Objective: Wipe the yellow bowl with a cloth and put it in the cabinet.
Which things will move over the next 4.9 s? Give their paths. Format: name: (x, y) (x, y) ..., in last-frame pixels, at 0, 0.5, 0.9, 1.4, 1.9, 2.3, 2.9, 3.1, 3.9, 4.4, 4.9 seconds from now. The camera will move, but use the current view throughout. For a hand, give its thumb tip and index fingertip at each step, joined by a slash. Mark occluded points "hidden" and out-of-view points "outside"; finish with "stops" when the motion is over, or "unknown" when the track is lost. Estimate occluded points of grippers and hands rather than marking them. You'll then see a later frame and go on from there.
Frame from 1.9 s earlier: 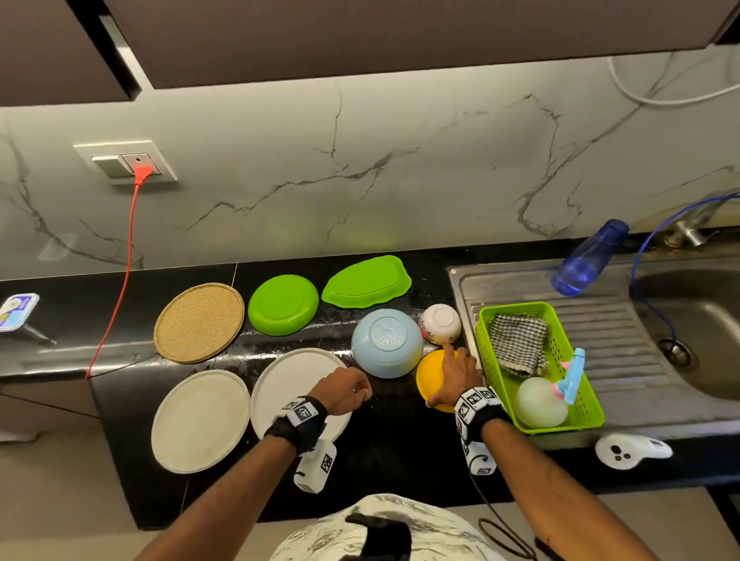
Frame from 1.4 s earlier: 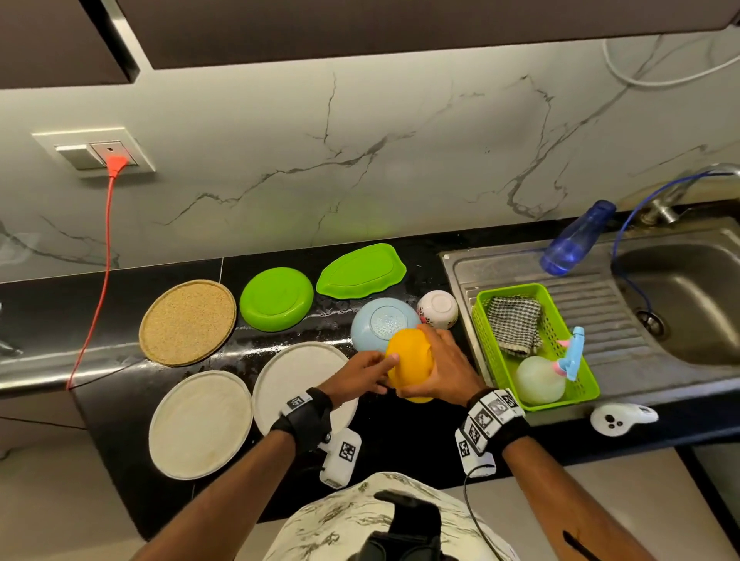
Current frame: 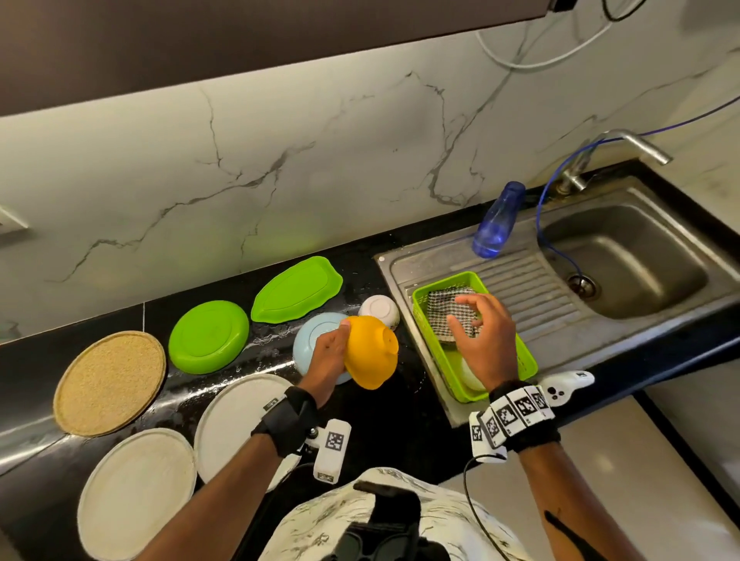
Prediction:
yellow bowl: (371, 350) (370, 352) (363, 356) (354, 370) (338, 354) (329, 367) (303, 334) (283, 334) (303, 338) (317, 340) (321, 356)
black and white checkered cloth: (449, 310) (453, 302) (443, 307) (354, 329) (355, 302) (318, 312) (331, 319) (306, 342) (294, 364) (319, 301) (317, 305)
left hand: (345, 320)/(359, 327) (350, 332)/(363, 337) (347, 346)/(355, 336) (329, 328)/(340, 329) (311, 329)/(324, 325) (302, 328)/(321, 327) (276, 319)/(294, 321) (279, 326)/(308, 320) (300, 326)/(318, 327) (293, 318)/(311, 318) (316, 332)/(323, 327)
right hand: (453, 318)/(459, 303) (444, 317)/(476, 310) (442, 321)/(450, 324) (376, 355)/(366, 301) (355, 311)/(351, 313) (334, 336)/(319, 310) (336, 355)/(341, 306) (321, 369)/(310, 325) (310, 383)/(289, 341) (327, 321)/(318, 296) (350, 333)/(314, 296)

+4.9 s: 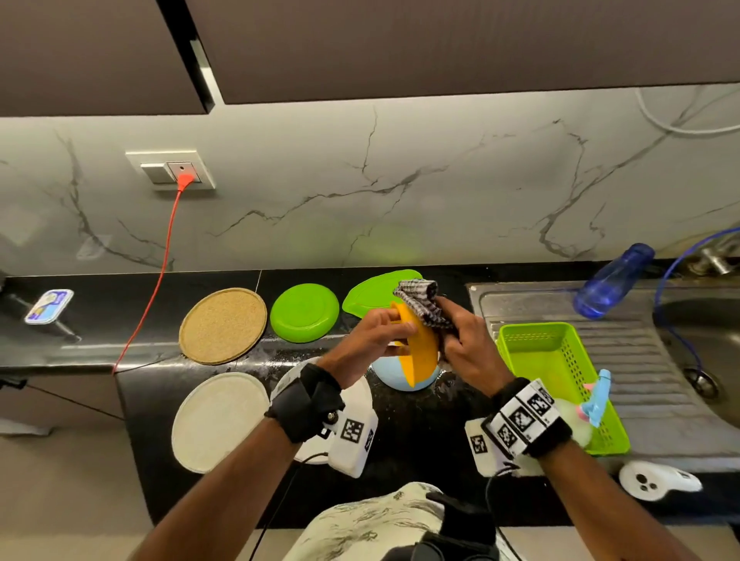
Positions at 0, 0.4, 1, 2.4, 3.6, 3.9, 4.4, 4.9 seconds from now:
yellow bowl: (419, 347) (416, 347) (403, 333) (367, 274) (405, 301) (407, 306) (403, 285) (408, 281)
black and white checkered cloth: (424, 303) (431, 301) (446, 311) (398, 293) (439, 276) (444, 271) (449, 304) (448, 305)
left hand: (422, 323)/(426, 324) (400, 328)/(416, 326) (384, 295)/(388, 311) (381, 274)/(395, 284) (385, 279)/(398, 276) (395, 289)/(405, 284) (384, 270)/(391, 260) (388, 271)/(396, 262)
right hand: (448, 336)/(423, 295) (455, 337)/(432, 296) (442, 325)/(437, 301) (423, 335)/(394, 293) (444, 300)/(431, 279) (453, 297)/(443, 271) (452, 302)/(440, 286) (438, 314)/(445, 303)

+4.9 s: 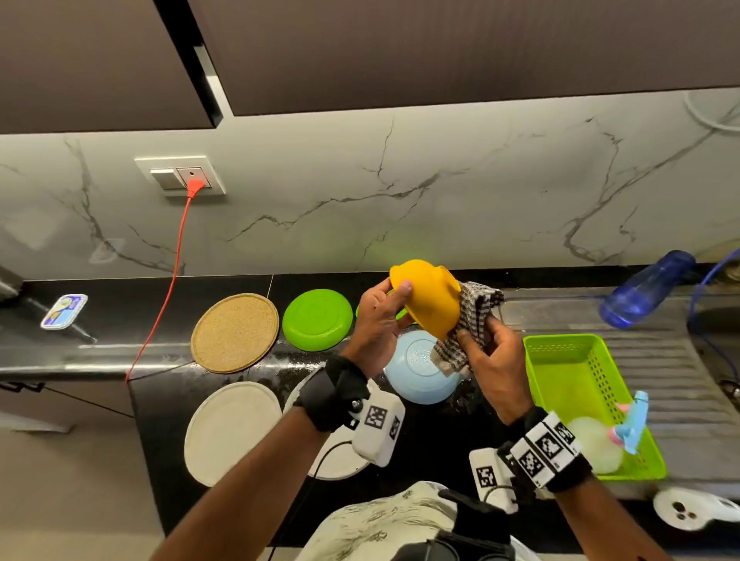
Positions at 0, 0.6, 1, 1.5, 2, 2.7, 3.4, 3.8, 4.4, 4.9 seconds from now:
yellow bowl: (429, 297) (454, 288) (451, 351) (440, 323) (452, 311) (449, 331) (425, 333) (447, 304) (449, 343) (432, 315)
black and white checkered cloth: (471, 320) (440, 325) (464, 297) (480, 332) (498, 334) (500, 334) (449, 311) (430, 318) (453, 314) (440, 361)
left hand: (407, 287)/(415, 277) (428, 281)/(456, 304) (448, 311)/(461, 310) (435, 295)/(438, 290) (459, 352)/(467, 338) (435, 343)/(432, 306) (455, 321)/(447, 303) (435, 322)/(429, 290) (425, 301)/(445, 306) (411, 306)/(428, 312)
right hand: (460, 330)/(466, 318) (460, 348)/(439, 308) (486, 316)/(461, 287) (475, 340)/(467, 329) (491, 303)/(479, 313) (490, 312)/(480, 320) (439, 331)/(446, 307) (425, 340)/(412, 320) (461, 317)/(451, 290) (432, 377)/(416, 358)

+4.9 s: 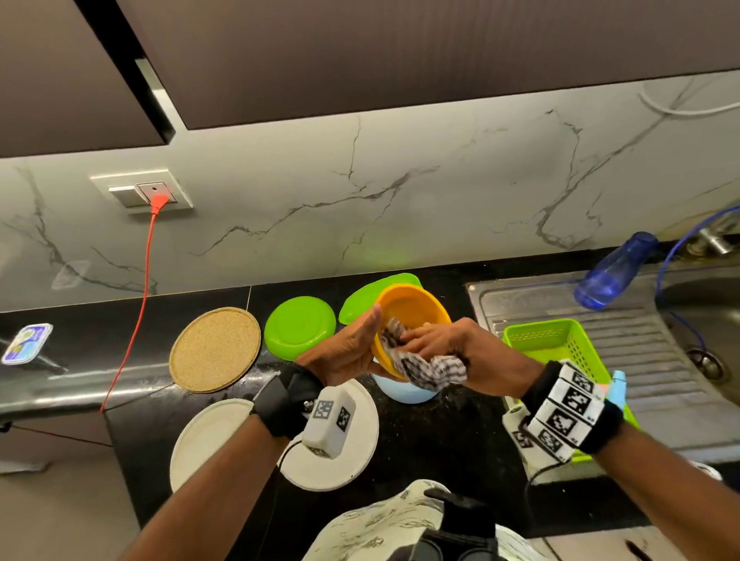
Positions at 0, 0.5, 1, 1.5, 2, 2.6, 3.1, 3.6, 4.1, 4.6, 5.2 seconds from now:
yellow bowl: (413, 317) (403, 349) (395, 348) (392, 326) (419, 330) (430, 302) (444, 309) (417, 322) (410, 334) (418, 348) (414, 369)
black and white checkered cloth: (424, 362) (426, 316) (434, 334) (428, 335) (449, 308) (409, 325) (418, 325) (447, 356) (431, 355) (429, 356) (422, 370)
left hand: (390, 311)/(409, 313) (403, 299)/(423, 312) (397, 316)/(402, 302) (406, 326)/(402, 296) (436, 359)/(415, 297) (408, 343)/(404, 301) (412, 348)/(415, 309) (399, 350)/(404, 298) (396, 351)/(405, 307) (393, 357)/(393, 324) (398, 352)/(401, 325)
right hand: (418, 378)/(401, 361) (432, 357)/(405, 336) (447, 337)/(424, 320) (433, 329)/(420, 321) (443, 323)/(447, 313) (424, 345)/(401, 325) (423, 355)/(416, 308) (453, 376)/(438, 356) (455, 376)/(433, 344) (455, 363)/(435, 363) (426, 389)/(414, 360)

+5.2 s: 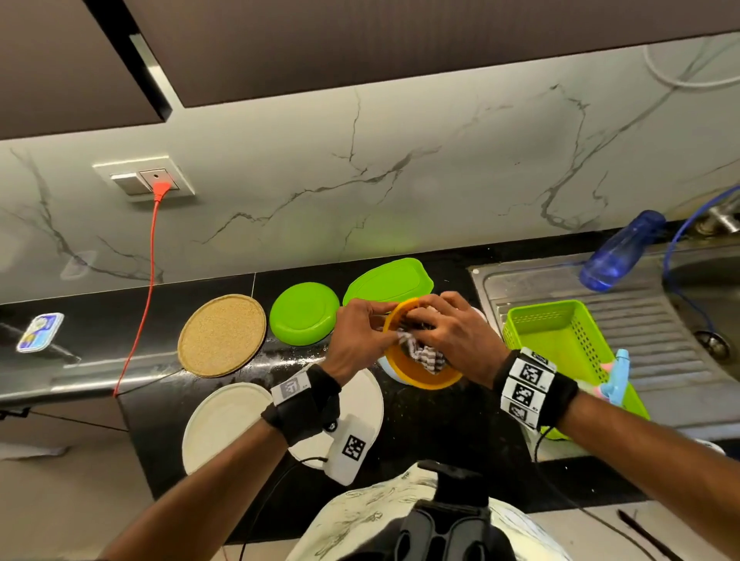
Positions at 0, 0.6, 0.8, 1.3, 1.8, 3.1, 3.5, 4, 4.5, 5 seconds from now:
yellow bowl: (416, 349) (405, 328) (440, 310) (415, 320) (415, 332) (410, 349) (412, 348) (381, 254) (252, 220) (194, 272)
black and white checkered cloth: (424, 350) (453, 308) (418, 311) (428, 356) (549, 309) (528, 333) hidden hidden hidden hidden
brown cabinet door: (428, 36) (428, 36) (428, 36) (428, 36) (428, 36) (428, 36) (428, 36) (428, 36) outside hidden
left hand: (401, 333)/(404, 306) (381, 321)/(380, 293) (408, 318)/(415, 298) (384, 313)/(388, 288) (387, 319)/(387, 296) (384, 337)/(385, 316) (386, 334)/(387, 316) (335, 243)/(335, 226) (193, 214)/(177, 193) (114, 263)/(81, 236)
right hand: (429, 369)/(416, 341) (453, 321)/(455, 315) (409, 340)/(407, 314) (430, 363)/(421, 358) (553, 333)/(560, 321) (523, 361)/(531, 354) (495, 341)/(508, 317) (437, 229)/(435, 201) (410, 43)/(386, 30) (447, 109)/(406, 99)

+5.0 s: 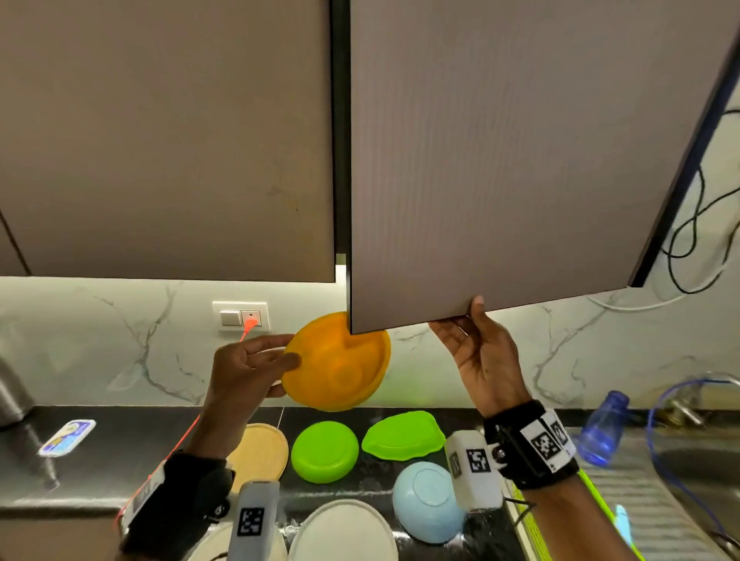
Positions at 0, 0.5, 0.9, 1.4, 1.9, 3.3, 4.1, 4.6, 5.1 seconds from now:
yellow bowl: (336, 363) (373, 439) (504, 422) (518, 417) (355, 373) (508, 218) (502, 224) (513, 221) (512, 218)
brown cabinet door: (520, 156) (705, 196) outside outside outside stops
left hand: (296, 351)/(291, 334) (324, 424)/(324, 399) (452, 394)/(458, 369) (467, 379)/(474, 357) (313, 341)/(312, 310) (457, 261)/(443, 248) (453, 256)/(447, 244) stops
right hand: (477, 302)/(457, 295) (637, 391)/(604, 375) outside outside (387, 230)/(396, 213) (486, 232)/(518, 186) (500, 235)/(520, 207) (524, 232)/(532, 206) (510, 223)/(525, 196)

